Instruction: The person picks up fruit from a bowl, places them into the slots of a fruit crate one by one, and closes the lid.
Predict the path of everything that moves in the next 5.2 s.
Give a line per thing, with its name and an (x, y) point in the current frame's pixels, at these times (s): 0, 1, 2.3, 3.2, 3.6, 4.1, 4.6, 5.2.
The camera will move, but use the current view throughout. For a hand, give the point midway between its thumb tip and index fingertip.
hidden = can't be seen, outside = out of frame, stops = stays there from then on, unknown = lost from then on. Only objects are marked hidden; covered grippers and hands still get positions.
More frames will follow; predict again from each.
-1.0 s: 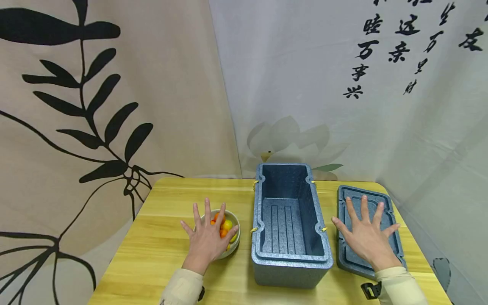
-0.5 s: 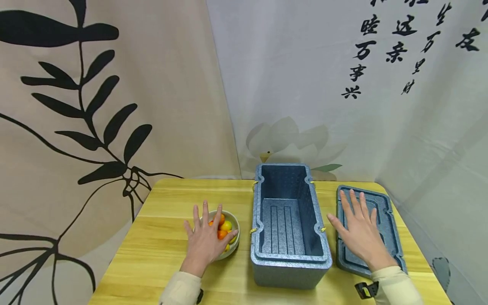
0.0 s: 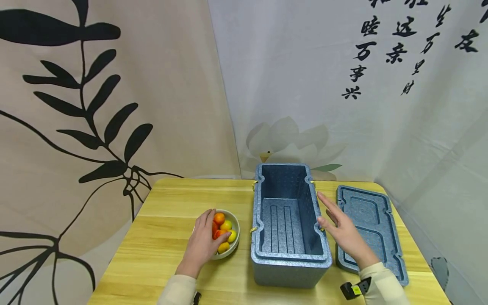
orange-red round fruit: (213, 227) (213, 227) (213, 228) (207, 214) (220, 199) (233, 179) (245, 172) (256, 164)
left hand: (218, 221) (215, 222) (212, 225) (207, 212) (217, 199) (228, 181) (241, 173) (253, 167)

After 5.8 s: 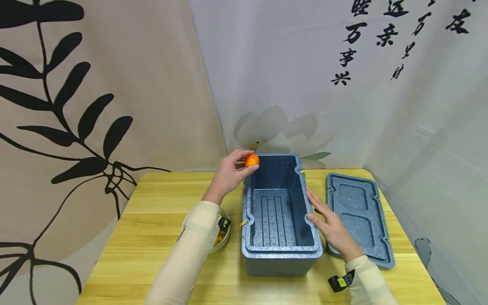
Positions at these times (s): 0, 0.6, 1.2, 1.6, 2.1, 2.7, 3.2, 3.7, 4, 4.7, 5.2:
orange-red round fruit: (252, 161) (262, 157) (269, 158) (269, 159) (287, 237) stops
left hand: (252, 160) (262, 157) (269, 158) (270, 158) (263, 159) (233, 169) (206, 189) (202, 204) (200, 208) (203, 214) (203, 212)

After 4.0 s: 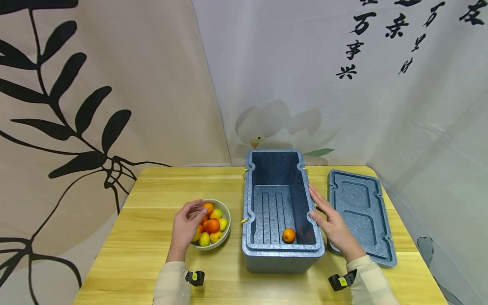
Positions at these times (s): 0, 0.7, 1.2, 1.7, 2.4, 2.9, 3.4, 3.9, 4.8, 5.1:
orange oval fruit: (208, 208) (208, 208) (208, 208) (208, 207) (208, 207) (208, 207) (206, 203) (207, 195) (222, 178) (227, 174)
left hand: (200, 205) (203, 210) (203, 208) (204, 207) (206, 208) (205, 207) (202, 204) (204, 196) (219, 180) (224, 176)

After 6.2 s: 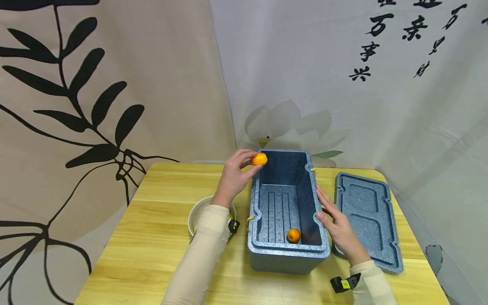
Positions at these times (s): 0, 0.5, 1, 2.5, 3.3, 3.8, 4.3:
orange oval fruit: (259, 159) (272, 161) (278, 176) (276, 189) stops
left hand: (256, 162) (268, 163) (272, 161) (242, 167) (217, 191) (209, 207) (210, 211)

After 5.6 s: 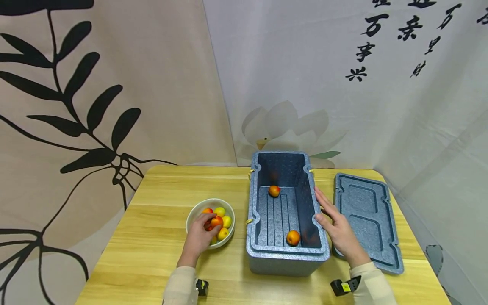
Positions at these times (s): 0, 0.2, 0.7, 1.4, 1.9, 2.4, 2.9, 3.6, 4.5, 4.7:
red-orange round fruit: (217, 222) (216, 221) (214, 216) (219, 197) (228, 188) (239, 180) (248, 173) (261, 170) (268, 165) (268, 166)
left hand: (216, 221) (215, 221) (212, 215) (216, 196) (225, 187) (236, 178) (245, 172) (258, 168) (264, 163) (265, 164)

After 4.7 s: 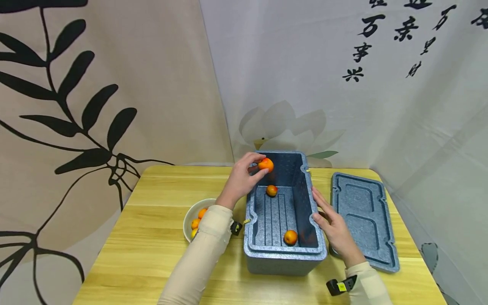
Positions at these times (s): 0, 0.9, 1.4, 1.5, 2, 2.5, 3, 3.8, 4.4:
red-orange round fruit: (266, 166) (264, 214) (262, 245) stops
left hand: (263, 164) (239, 173) (218, 192) (217, 195) (211, 207) (210, 213) (211, 220) stops

